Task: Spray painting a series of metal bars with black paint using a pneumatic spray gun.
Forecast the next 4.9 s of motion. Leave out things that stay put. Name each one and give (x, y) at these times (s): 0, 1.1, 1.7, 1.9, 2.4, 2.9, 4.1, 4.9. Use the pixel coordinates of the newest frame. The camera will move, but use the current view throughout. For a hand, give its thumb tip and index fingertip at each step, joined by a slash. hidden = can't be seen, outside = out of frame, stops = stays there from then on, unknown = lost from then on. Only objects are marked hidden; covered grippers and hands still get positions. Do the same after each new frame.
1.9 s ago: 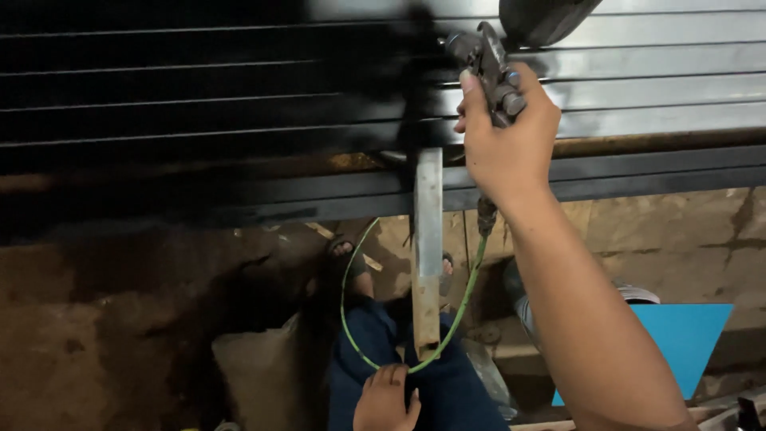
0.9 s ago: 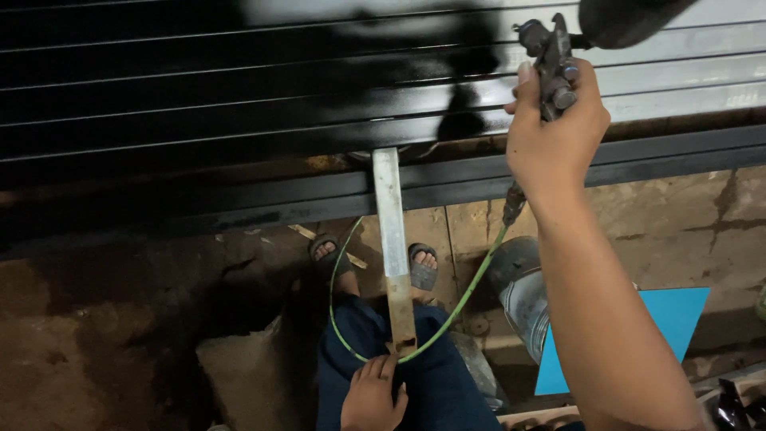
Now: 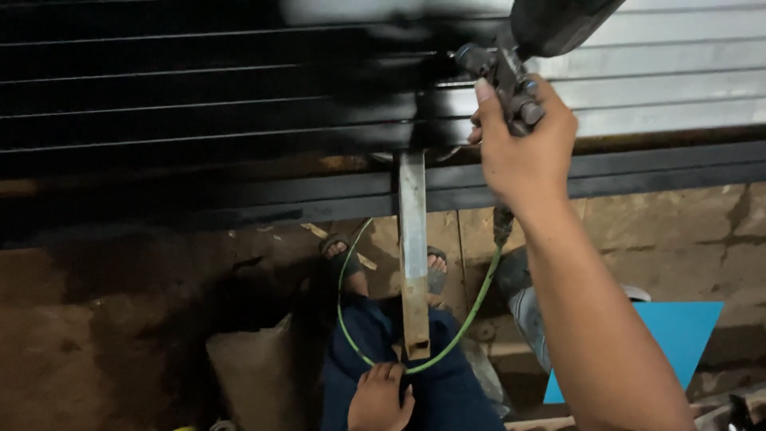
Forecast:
metal spray gun with paint cup: (509, 74) (468, 79) (533, 82) (564, 81) (549, 92) (463, 98) (450, 84) (422, 71)
green air hose: (414, 370) (412, 372) (415, 369) (415, 365) (414, 369) (410, 376) (399, 376) (392, 372)
left hand: (410, 385)/(404, 368) (406, 388)/(399, 373) (406, 390)/(400, 370) (406, 388)/(400, 367) (405, 388)/(399, 369) (404, 390)/(398, 374) (393, 390)/(390, 376) (386, 391)/(384, 371)
right hand: (482, 85)/(489, 100) (439, 90)/(447, 104) (508, 86)/(512, 107) (537, 83)/(538, 101) (524, 95)/(528, 111) (439, 110)/(448, 125) (425, 91)/(435, 104) (413, 78)/(414, 28)

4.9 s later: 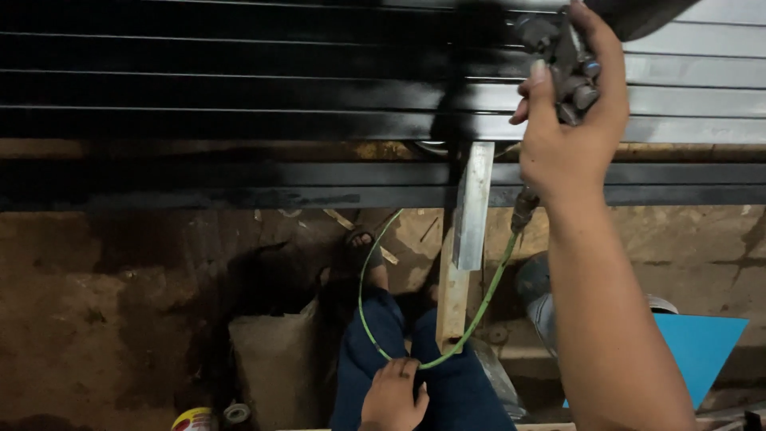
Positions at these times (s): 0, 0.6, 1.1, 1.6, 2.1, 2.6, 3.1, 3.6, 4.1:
metal spray gun with paint cup: (566, 57) (478, 56) (433, 56) (485, 45) (579, 50) (664, 57) (745, 63) (663, 49) (572, 44)
right hand: (549, 64)/(574, 12) (459, 67)/(480, 12) (408, 71)/(421, 8) (466, 59)/outside (556, 66)/(584, 5) (637, 67)/(677, 12) (716, 65)/(765, 12) (643, 56)/(677, 0) (549, 52)/outside

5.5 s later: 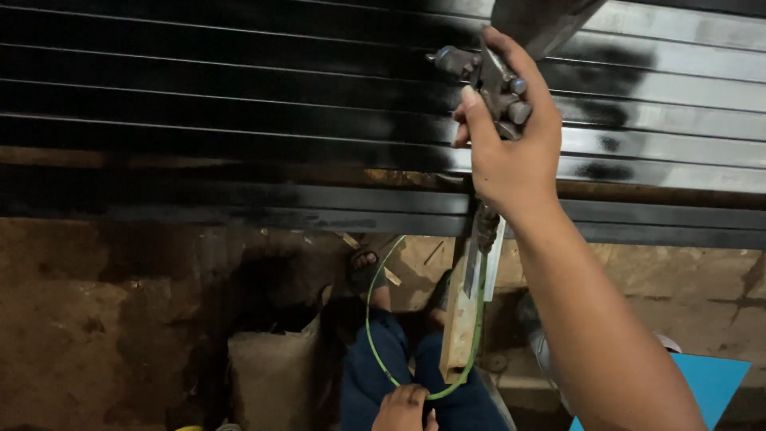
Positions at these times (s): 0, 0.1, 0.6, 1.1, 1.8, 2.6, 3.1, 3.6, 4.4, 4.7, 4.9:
metal spray gun with paint cup: (493, 81) (503, 84) (593, 97) (555, 83) (480, 77) (534, 61) (614, 73) (684, 90) outside (756, 96) (737, 100)
green air hose: (434, 396) (437, 396) (439, 395) (435, 393) (434, 393) (434, 389) (440, 385) (446, 383) (460, 389) (461, 395) (460, 398)
left hand: (431, 409)/(428, 396) (431, 409)/(429, 397) (432, 412)/(430, 397) (431, 413)/(427, 394) (434, 407)/(427, 395) (431, 409)/(427, 392) (437, 410)/(432, 387) (440, 410)/(436, 382) (448, 414)/(441, 385) (450, 415)/(443, 388) (451, 414)/(444, 392)
right hand: (469, 89)/(485, 34) (479, 92)/(497, 38) (568, 101)/(606, 50) (530, 91)/(560, 34) (456, 88)/(475, 29) (508, 68)/(533, 10) (586, 79)/(620, 26) (658, 94)/(696, 47) (747, 97)/outside (727, 100)/outside (707, 104)/(743, 65)

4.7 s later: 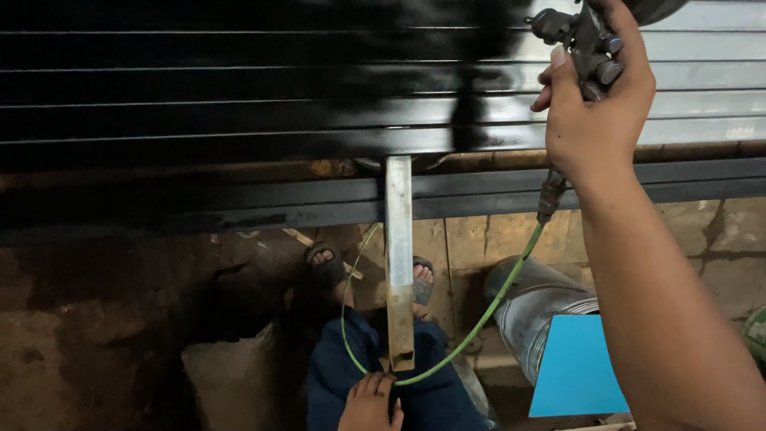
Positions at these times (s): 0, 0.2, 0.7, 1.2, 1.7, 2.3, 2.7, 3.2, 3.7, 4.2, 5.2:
metal spray gun with paint cup: (589, 41) (568, 46) (503, 44) (419, 34) (339, 33) (321, 23) (415, 26) (530, 43) (523, 74) (451, 73) (375, 86)
green air hose: (410, 381) (409, 383) (403, 390) (398, 395) (393, 394) (390, 395) (391, 397) (397, 390) (400, 400) (400, 402) (393, 403)
left hand: (400, 402)/(393, 376) (399, 401)/(394, 380) (398, 400)/(391, 391) (394, 403)/(382, 402) (389, 401)/(379, 402) (380, 405)/(373, 405) (383, 403)/(376, 409) (388, 404)/(381, 401) (394, 406)/(383, 404) (393, 407)/(380, 410) (386, 409)/(373, 412)
right hand: (565, 49)/(590, 0) (544, 54)/(564, 9) (480, 55)/outside (401, 48)/outside (327, 50)/outside (305, 40)/outside (398, 41)/outside (508, 49)/outside (499, 79)/(520, 28) (429, 83)/(440, 26) (354, 103)/(353, 47)

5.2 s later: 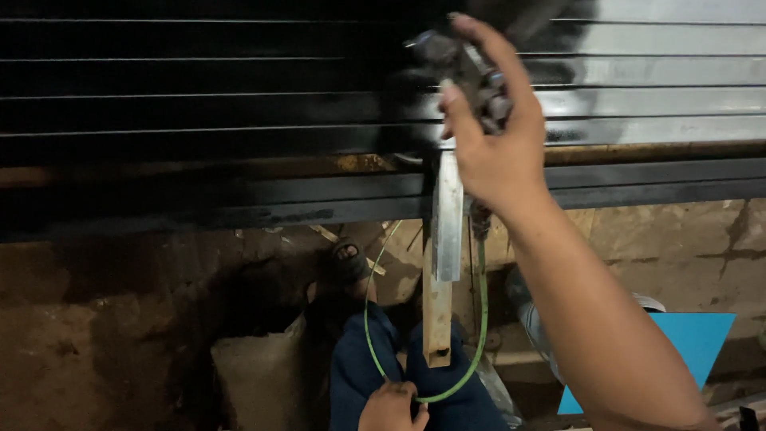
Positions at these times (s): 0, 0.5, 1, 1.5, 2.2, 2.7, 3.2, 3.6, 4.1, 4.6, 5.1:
metal spray gun with paint cup: (475, 74) (670, 7) (638, 7) (538, 3) (416, 4) outside outside (575, 3) outside outside outside
green air hose: (431, 399) (433, 377) (431, 387) (429, 392) (425, 398) (423, 397) (420, 394) (423, 392) (431, 377) (437, 377) (437, 384)
left hand: (425, 404)/(411, 407) (427, 394)/(418, 379) (424, 400)/(416, 389) (418, 403)/(413, 395) (421, 402)/(409, 404) (414, 405)/(407, 402) (411, 404)/(406, 400) (412, 404)/(408, 399) (421, 398)/(419, 382) (427, 400)/(425, 381) (429, 401)/(427, 388)
right hand: (447, 92)/(459, 32) (637, 16)/outside (605, 9)/outside (510, 19)/outside (392, 26)/outside (412, 5)/outside (486, 2)/outside (547, 10)/outside (643, 11)/outside outside outside

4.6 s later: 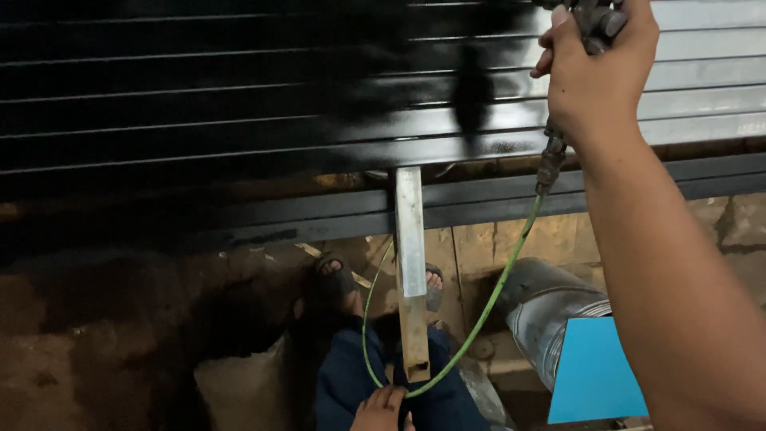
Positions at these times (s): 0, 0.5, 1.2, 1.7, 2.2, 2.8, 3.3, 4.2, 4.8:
metal spray gun with paint cup: (591, 12) (534, 5) outside (390, 1) (345, 6) (426, 2) outside (588, 6) (530, 5)
left hand: (408, 414)/(407, 395) (412, 415)/(410, 402) (411, 393)/(407, 400) (407, 390)/(405, 405) (414, 404)/(407, 402) (411, 415)/(405, 404) (415, 403)/(407, 400) (407, 413)/(415, 401) (403, 418)/(408, 399)
right hand: (564, 11)/outside (511, 12)/outside (429, 17)/outside (368, 14)/outside (313, 23)/outside (402, 12)/(415, 13) (501, 13)/outside outside/(567, 9) outside

